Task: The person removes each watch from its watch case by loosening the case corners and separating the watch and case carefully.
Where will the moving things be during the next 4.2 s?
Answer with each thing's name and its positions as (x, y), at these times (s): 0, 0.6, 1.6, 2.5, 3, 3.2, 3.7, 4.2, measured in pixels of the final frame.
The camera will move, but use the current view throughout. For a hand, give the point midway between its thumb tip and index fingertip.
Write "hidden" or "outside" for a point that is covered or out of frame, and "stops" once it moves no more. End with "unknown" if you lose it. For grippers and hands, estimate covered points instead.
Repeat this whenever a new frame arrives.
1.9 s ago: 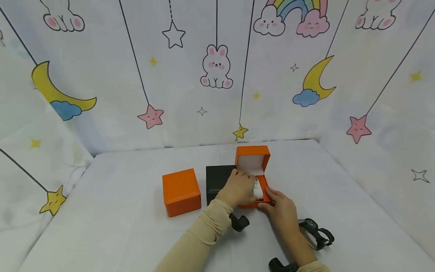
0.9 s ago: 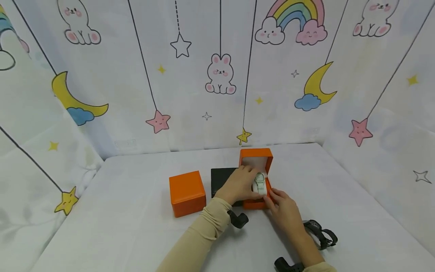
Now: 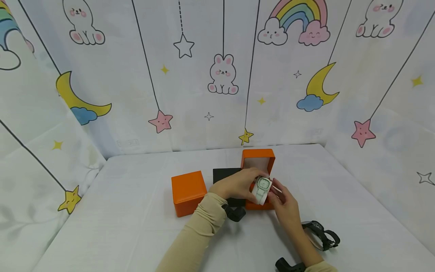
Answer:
pale green digital watch: (264, 185) (267, 187) (265, 193) (265, 189) (266, 191) (268, 188) (272, 187) (267, 174)
white watch cushion: (262, 190) (264, 192) (263, 196) (264, 195) (264, 195) (264, 194) (263, 193) (261, 181)
left hand: (265, 190) (267, 190) (263, 196) (268, 192) (270, 192) (271, 191) (268, 192) (263, 182)

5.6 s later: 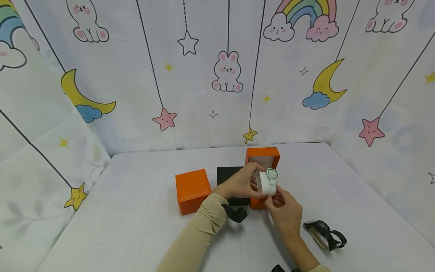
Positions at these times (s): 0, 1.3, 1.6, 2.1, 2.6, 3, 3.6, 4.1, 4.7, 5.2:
pale green digital watch: (272, 175) (278, 191) (282, 199) (288, 200) (294, 195) (295, 194) (293, 195) (284, 201) stops
white watch cushion: (266, 183) (268, 193) (268, 194) (269, 190) (269, 184) (269, 187) (267, 191) stops
left hand: (266, 184) (268, 193) (268, 193) (268, 189) (268, 187) (267, 189) (269, 178) (266, 171) (260, 161) (259, 162)
right hand: (274, 192) (279, 189) (281, 192) (282, 189) (288, 187) (288, 187) (287, 188) (282, 198) (282, 202) (281, 201)

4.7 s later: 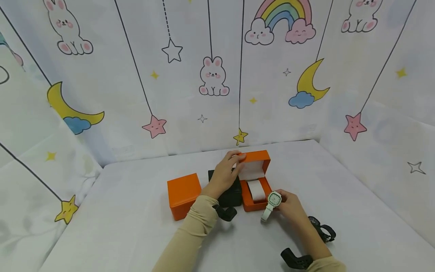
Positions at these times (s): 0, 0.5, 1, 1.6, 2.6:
left hand: (248, 161) (247, 162) (252, 173) (257, 182) (261, 189)

